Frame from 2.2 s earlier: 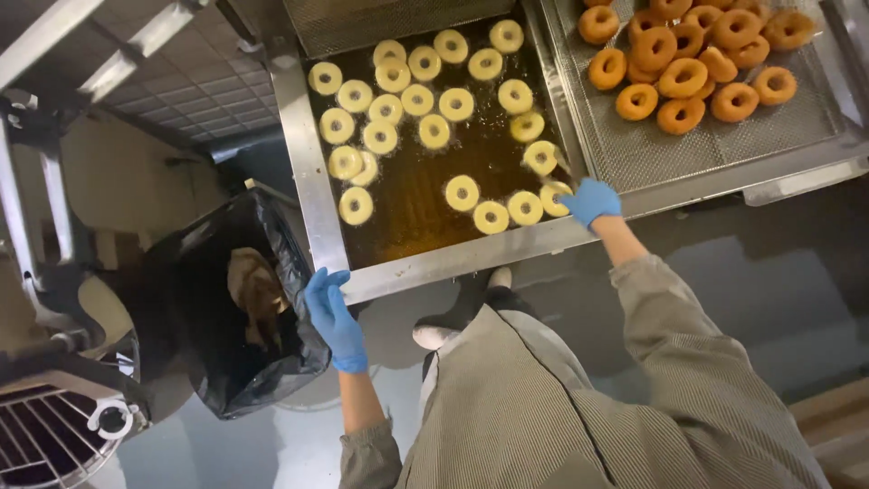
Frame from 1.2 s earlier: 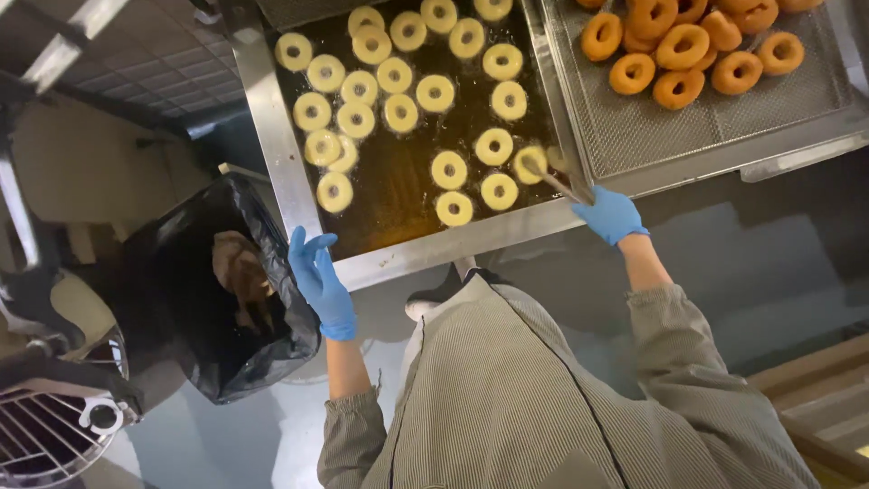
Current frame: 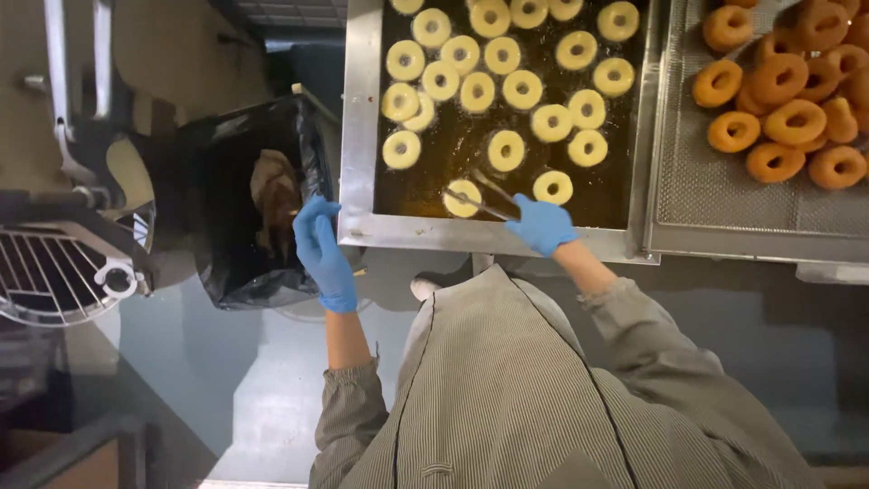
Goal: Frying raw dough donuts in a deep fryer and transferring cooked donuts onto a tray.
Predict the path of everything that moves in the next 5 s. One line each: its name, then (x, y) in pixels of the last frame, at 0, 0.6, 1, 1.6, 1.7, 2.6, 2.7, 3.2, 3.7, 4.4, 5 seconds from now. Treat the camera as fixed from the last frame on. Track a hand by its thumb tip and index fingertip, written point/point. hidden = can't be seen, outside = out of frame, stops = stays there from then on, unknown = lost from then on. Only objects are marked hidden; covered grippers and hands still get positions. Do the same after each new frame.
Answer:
metal tongs: (483, 198) (484, 201) (427, 176) (412, 120) (410, 123) (409, 119) (419, 122) (473, 95) (430, 73) (508, 73) (508, 132)
pale raw dough donut: (418, 111) (418, 111) (418, 111) (418, 111) (390, 116) (383, 108) (382, 119) (385, 179) stops
pale raw dough donut: (477, 92) (477, 92) (477, 92) (477, 92) (477, 92) (477, 92) (477, 92) (441, 88) (436, 69) stops
pale raw dough donut: (440, 80) (440, 80) (440, 80) (440, 80) (440, 80) (440, 80) (440, 80) (440, 80) (396, 66) (375, 86) (375, 86)
left hand: (320, 218)/(322, 204) (302, 240)/(302, 222) (296, 257)/(295, 240) (287, 283)/(285, 267) (289, 284)/(286, 268) (281, 266)/(278, 250) (282, 265)/(280, 249) (280, 263)/(279, 247) (277, 270)/(277, 254) (279, 259)/(281, 243) (284, 237)/(291, 224)
right hand: (509, 223)/(520, 200) (501, 219)/(509, 206) (462, 198)/(460, 166) (440, 151)/(444, 118) (434, 144)/(437, 115) (429, 145)/(441, 116) (440, 147)/(453, 121) (483, 120)/(497, 106) (450, 100)/(460, 79) (512, 95)/(527, 88) (523, 160)/(538, 137)

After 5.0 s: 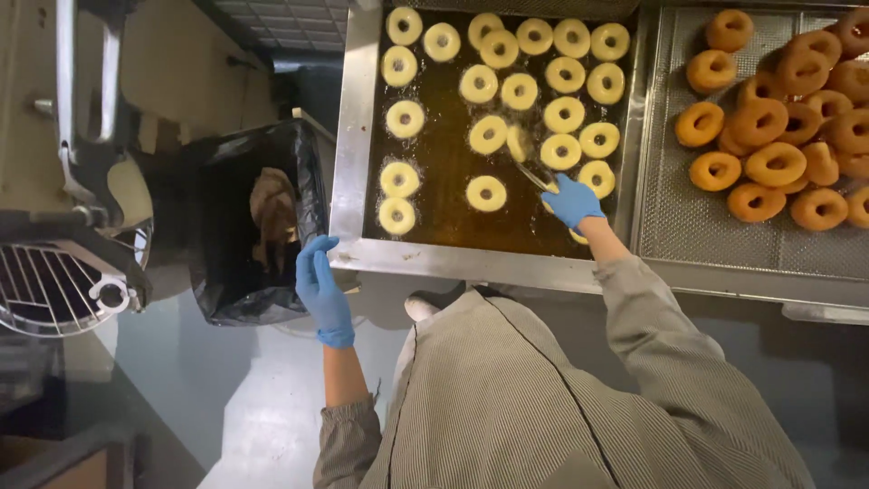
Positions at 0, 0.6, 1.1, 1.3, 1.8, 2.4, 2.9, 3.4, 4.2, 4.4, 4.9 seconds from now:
metal tongs: (534, 166) (572, 54) (583, 53) (591, 72) (607, 40) (492, 70) (496, 69) (490, 53) (446, 49) (450, 34) (422, 93)
pale raw dough donut: (498, 49) (498, 49) (498, 49) (498, 49) (498, 49) (474, 49) (486, 76) (497, 92) hidden hidden hidden
left hand: (318, 254)/(325, 241) (313, 257)/(316, 243) (318, 253)/(320, 238) (321, 250)/(323, 235) (320, 256)/(322, 241) (320, 265)/(322, 249) (327, 270)/(328, 254) (323, 285)/(323, 271) (327, 287)/(325, 274) (324, 292)/(319, 279) (328, 237)/(323, 221)
right hand: (547, 194)/(562, 173) (573, 87)/(588, 67) (588, 71)/(610, 55) (589, 83)/(613, 66) (609, 61)/(624, 53) (521, 91)/(519, 67) (515, 93)/(527, 69) (506, 74)/(517, 58) (457, 59)/(468, 42) (464, 53)/(476, 43) (442, 108)/(452, 93)

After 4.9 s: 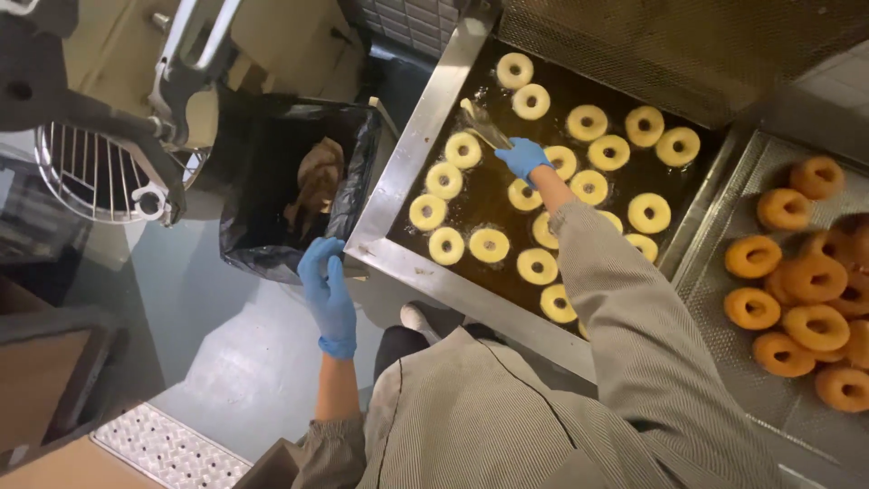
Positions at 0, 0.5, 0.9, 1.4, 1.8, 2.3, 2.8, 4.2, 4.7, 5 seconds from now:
metal tongs: (486, 128) (592, 218) (608, 336) (670, 431) outside outside outside stops
perforated metal fryer lid: (652, 52) (652, 52) (652, 52) outside (704, 7) (637, 75) (546, 200) (477, 166) stops
left hand: (332, 261)/(333, 245) (421, 169)/(430, 158) (694, 48)/(696, 7) outside (741, 33)/(726, 10) (559, 223)/(532, 227) (492, 372)/(473, 378) (591, 463)/(580, 442) outside outside
right hand: (497, 154)/(512, 141) (584, 253)/(613, 239) (575, 366)/(609, 362) (624, 435)/(657, 443) outside outside outside outside outside outside

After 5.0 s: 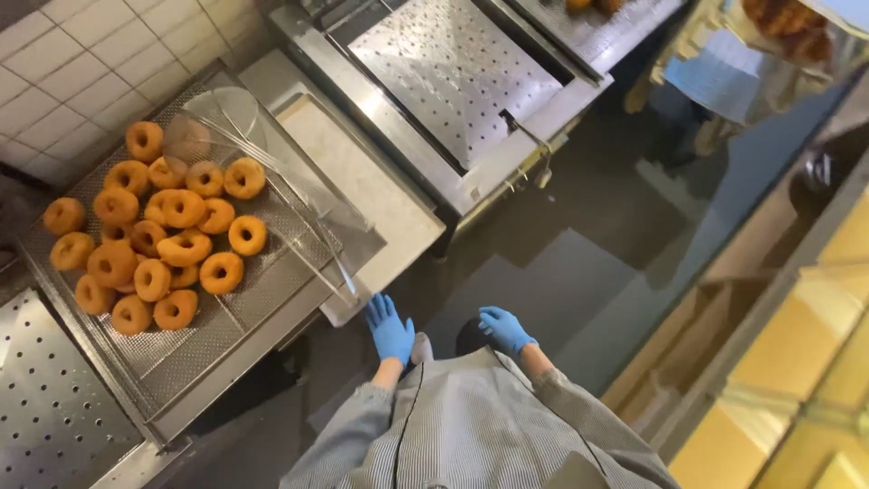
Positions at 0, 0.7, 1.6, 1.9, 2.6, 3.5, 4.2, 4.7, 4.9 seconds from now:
white paper sheet: hidden hidden hidden hidden hidden (445, 425) (297, 304) (243, 217) (232, 214)
left hand: (411, 321)/(383, 298) (463, 318)/(442, 327) outside outside outside (392, 435)/(379, 452) (206, 317)/(207, 324) (211, 274)/(218, 283) (197, 277)/(208, 283)
right hand: (481, 317)/(477, 312) (484, 243)/(478, 245) (425, 418)/(425, 416) (413, 423)/(415, 418) (425, 407)/(426, 403) (410, 364)/(401, 370) (290, 212)/(301, 212) (203, 167)/(214, 161) (190, 163)/(205, 156)

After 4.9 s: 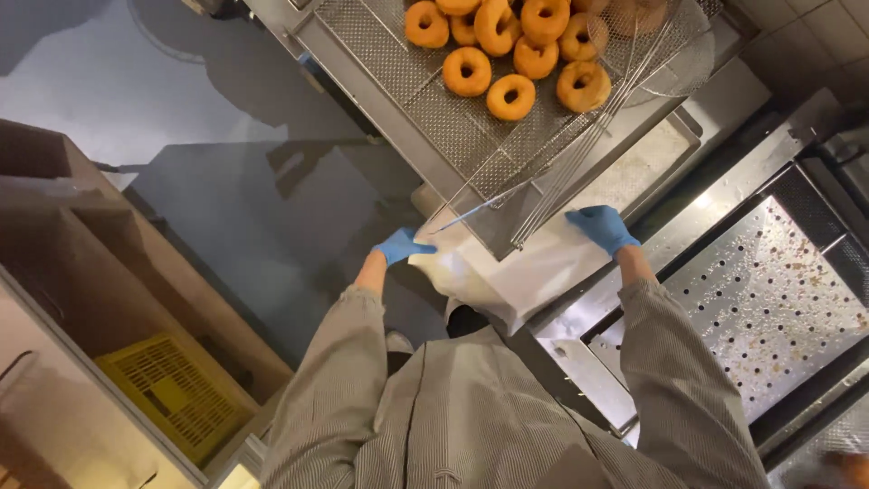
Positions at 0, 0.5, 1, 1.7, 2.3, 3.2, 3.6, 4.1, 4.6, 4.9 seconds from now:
white paper sheet: (509, 265) (507, 262) (562, 252) (571, 261) (415, 286) (306, 179) (309, 170) (307, 171) (312, 157) (317, 158)
rectangular baking tray: (577, 211) (577, 211) (577, 211) (571, 261) (415, 286) (305, 179) (308, 169) (306, 171) (323, 162) (327, 162)
left hand: (432, 238)/(427, 234) (411, 236)/(401, 230) (477, 274)/(478, 266) (453, 272)/(451, 280) (309, 327)/(314, 339) (215, 242)/(231, 251) (224, 235)/(238, 248) (218, 232)/(231, 248) stops
right hand: (567, 218)/(576, 223) (597, 197)/(597, 197) (654, 155)/(659, 158) (677, 140)/(677, 142) (544, 234)/(552, 235) (416, 121)/(430, 123) (367, 41)/(369, 31) (348, 27)/(354, 25) (338, 79)/(339, 51) (329, 107)/(330, 70)

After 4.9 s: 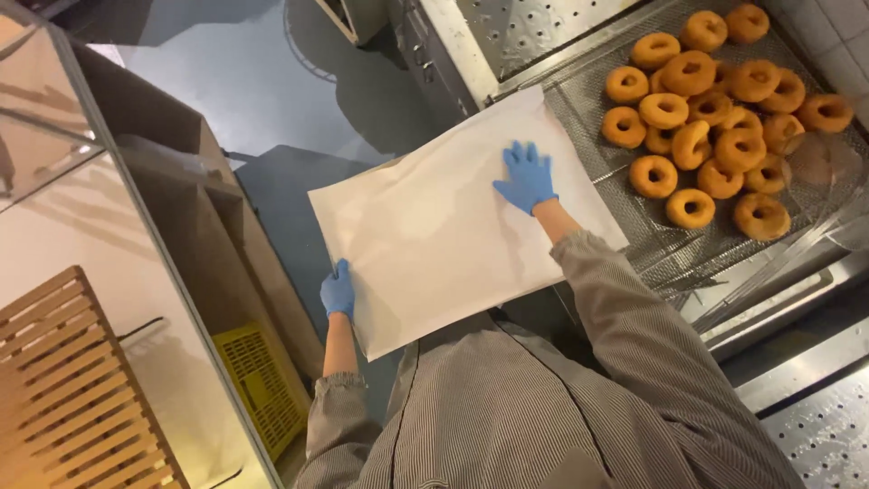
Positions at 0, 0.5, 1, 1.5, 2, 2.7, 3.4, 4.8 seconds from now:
metal tongs: (727, 371) (727, 371) (727, 371) (727, 371) (727, 371) (692, 302) (701, 265) (550, 219)
golden fried donut: (690, 208) (690, 208) (690, 208) (690, 208) (690, 208) (690, 208) (702, 207) (547, 124)
left hand: (343, 259)/(341, 275) (345, 259)/(346, 274) (346, 258)/(348, 275) (344, 258)/(346, 276) (338, 250)/(341, 264) (341, 245)/(338, 256) (338, 248)/(329, 252) (346, 248)/(341, 260)
right hand: (492, 184)/(504, 151) (412, 162)/(408, 146) (449, 192)/(460, 159) (535, 244)/(570, 215) (536, 255)/(570, 224) (632, 318)/(685, 325) (657, 290)/(640, 290) (546, 246)/(532, 249)

